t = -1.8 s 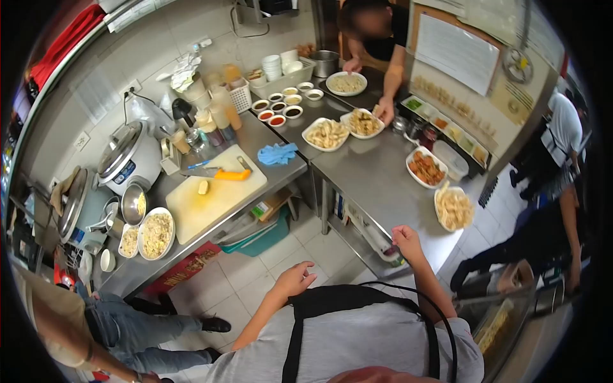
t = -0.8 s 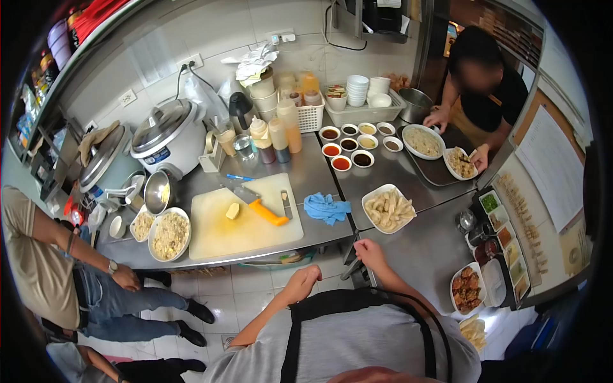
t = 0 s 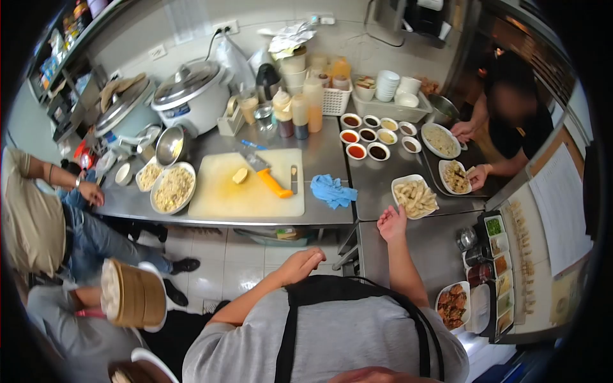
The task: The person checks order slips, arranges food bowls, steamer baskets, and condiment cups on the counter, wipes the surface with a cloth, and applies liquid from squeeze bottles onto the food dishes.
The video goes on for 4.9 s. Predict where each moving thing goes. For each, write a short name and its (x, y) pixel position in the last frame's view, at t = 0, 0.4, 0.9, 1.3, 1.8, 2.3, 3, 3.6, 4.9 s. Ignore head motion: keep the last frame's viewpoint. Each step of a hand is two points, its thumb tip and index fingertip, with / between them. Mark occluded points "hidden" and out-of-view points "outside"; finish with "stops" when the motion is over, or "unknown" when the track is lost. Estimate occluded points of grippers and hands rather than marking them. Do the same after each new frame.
bamboo steamer of white dumplings: (121, 292) (121, 292) (121, 292) (121, 292) (121, 292) (195, 184) (193, 175) (366, 142) (447, 172)
bamboo steamer of white dumplings: (149, 299) (149, 299) (149, 299) (149, 299) (149, 299) (213, 208) (214, 205) (362, 187) (427, 195)
round white plate: (161, 304) (161, 304) (161, 304) (161, 304) (161, 304) (209, 219) (208, 221) (333, 203) (410, 210)
orange-handled knife: (263, 173) (263, 173) (263, 173) (264, 169) (273, 152) (298, 157) stops
left hand: (320, 255)/(322, 261) (330, 259)/(328, 263) (294, 264)/(296, 267) (283, 272)/(285, 274) (264, 265)/(266, 267) (263, 226)/(266, 218) (194, 219)/(200, 212) (297, 178)/(303, 171) (401, 193)/(401, 198)
right hand: (401, 205)/(391, 207) (377, 212)/(375, 209) (366, 209)/(364, 207) (285, 195)/(280, 184) (305, 160)/(307, 156) (239, 198)/(241, 186) (208, 180)/(229, 161) (385, 154)/(381, 139) (446, 205)/(449, 208)

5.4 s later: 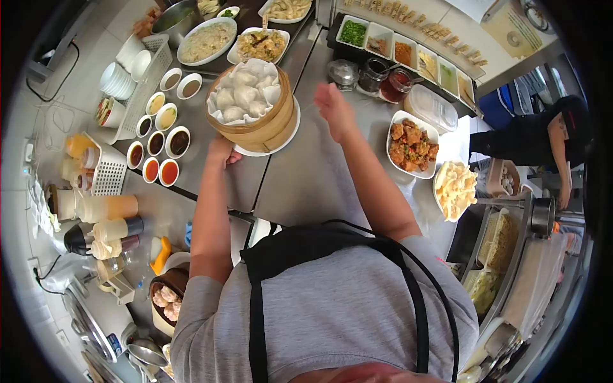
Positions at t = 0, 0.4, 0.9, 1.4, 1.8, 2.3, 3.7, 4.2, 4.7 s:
bamboo steamer of white dumplings: (247, 98) (246, 98) (244, 96) (232, 37) (334, 130) (342, 145) stops
bamboo steamer of white dumplings: (267, 133) (262, 136) (262, 134) (251, 93) (338, 170) stops
round white plate: (273, 144) (264, 148) (255, 122) (255, 122) (255, 122) (255, 122) (290, 74) (514, 153) (527, 211)
blue cleaning cloth: (189, 233) (189, 233) (189, 233) (189, 233) (189, 233) (189, 233) (222, 162) (240, 141) (241, 143)
left hand: (234, 134)/(234, 132) (232, 134)/(235, 128) (199, 121)/(213, 106) (171, 65)/(186, 48) (284, 144)/(298, 128) (241, 179)/(225, 168) (251, 122)/(244, 114) (252, 123)/(241, 117) (256, 121)/(247, 116)
right hand: (332, 86)/(319, 86) (281, 124)/(289, 101) (291, 78)/(270, 83) (321, 5)/(278, 11) (390, 120)/(364, 115) (415, 156)/(411, 131) (340, 107)/(336, 92) (512, 180)/(513, 173) (521, 226)/(522, 226)

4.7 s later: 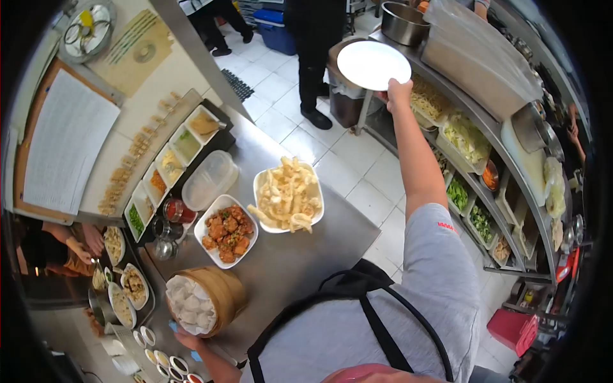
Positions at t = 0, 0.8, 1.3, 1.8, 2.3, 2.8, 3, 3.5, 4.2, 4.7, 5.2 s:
round white plate: (374, 65) (347, 33) (351, 68) (334, 127) (198, 296) (175, 359) (179, 363) outside (216, 376) (207, 374) (206, 355)
blue cleaning cloth: (187, 343) (244, 361) (231, 369) (188, 337) (212, 335) (235, 358) outside (211, 355) outside outside (242, 346)
left hand: (178, 326)/(175, 324) (198, 377)/(202, 381) outside (180, 324)/(172, 327) (211, 329)/(206, 325) (192, 353)/(184, 348) outside outside outside outside (206, 381)/(203, 374)
right hand: (392, 80)/(394, 76) (362, 42)/(358, 41) (372, 77)/(368, 76) (379, 157)/(364, 142) (209, 311)/(184, 286) (182, 361)/(166, 349) (185, 364)/(168, 352) (229, 360)/(210, 350) outside (202, 379)/outside (249, 345)/(244, 347)

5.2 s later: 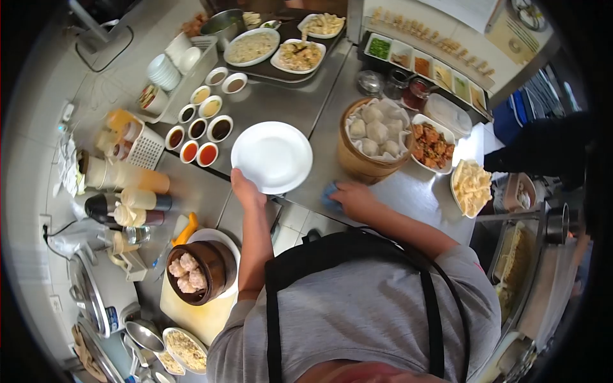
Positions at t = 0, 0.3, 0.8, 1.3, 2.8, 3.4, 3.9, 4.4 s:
bamboo steamer of white dumplings: (377, 132) (377, 132) (382, 131) (309, 96) (279, 143) stops
round white plate: (272, 158) (283, 146) (287, 163) stops
blue cleaning cloth: (332, 196) (406, 197) (417, 188) stops
wrapped squeeze bottle of dark liquid: (136, 216) (136, 216) (136, 216) (136, 216) (136, 219) (100, 228) (283, 123) (326, 105)
left hand: (237, 170)/(242, 162) (256, 159)/(258, 159) (355, 133)/(346, 136) (276, 113)/(275, 116) (133, 213)/(118, 215) (76, 224)/(69, 203) (216, 239)/(209, 205) (248, 253)/(246, 240)
right hand: (342, 204)/(332, 200) (413, 202)/(405, 194) (416, 195)/(412, 184) (415, 196)/(413, 183) (420, 199)/(413, 174) (209, 212)/(169, 161) (301, 132)/(266, 107) (320, 113)/(294, 110)

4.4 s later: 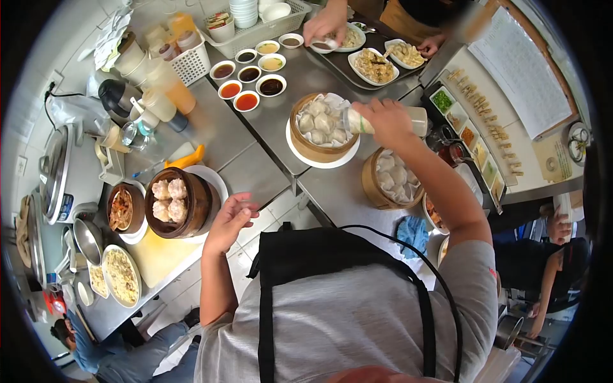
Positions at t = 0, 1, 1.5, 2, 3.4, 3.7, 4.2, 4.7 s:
bamboo steamer of white dumplings: (393, 178) (393, 178) (393, 178) (393, 178) (413, 133) (365, 112) (367, 91) (367, 91)
round white plate: (319, 159) (319, 159) (319, 159) (319, 159) (319, 159) (319, 159) (324, 162) (324, 135)
wrapped squeeze bottle of dark liquid: (385, 120) (388, 119) (403, 138) (438, 182) (480, 162) (455, 164) (419, 169) (412, 177)
left hand: (249, 209)/(250, 196) (270, 196)/(270, 186) (276, 194)/(277, 182) (317, 188)/(316, 176) (374, 123)/(364, 120) (308, 105)/(303, 110) (314, 145)/(320, 170) (331, 115)/(323, 127)
right hand: (378, 124)/(358, 107) (380, 123)/(364, 106) (398, 148)/(391, 117) (440, 188)/(431, 167) (471, 182)/(496, 157) (448, 177)/(473, 153) (409, 177)/(437, 159) (403, 184)/(431, 168)

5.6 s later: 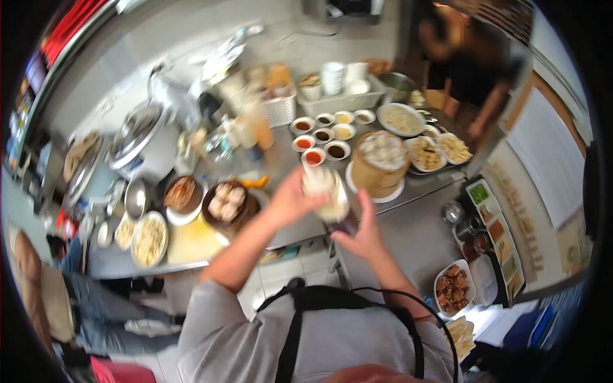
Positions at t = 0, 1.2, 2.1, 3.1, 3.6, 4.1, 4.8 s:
blue cleaning cloth: (429, 304) (408, 288) (445, 232) (456, 226) (427, 211) (427, 191) (411, 198)
wrapped squeeze bottle of dark liquid: (329, 198) (190, 156) hidden (219, 147) stops
shiny metal service bell: (452, 213) (452, 213) (452, 213) (445, 189) (416, 187) (360, 196) (389, 174)
left hand: (330, 198)/(322, 172) (184, 143)/(174, 143) (256, 144)/(258, 126) (450, 193)/(444, 183) (416, 190)/(416, 178) (355, 192)/(363, 190) (384, 164)/(390, 167)
right hand: (338, 231)/(364, 192) (403, 311)/(417, 304) (430, 229)/(436, 224) (431, 230)/(432, 226) (407, 218)/(404, 214) (411, 208)/(408, 197) (392, 228)/(387, 220)

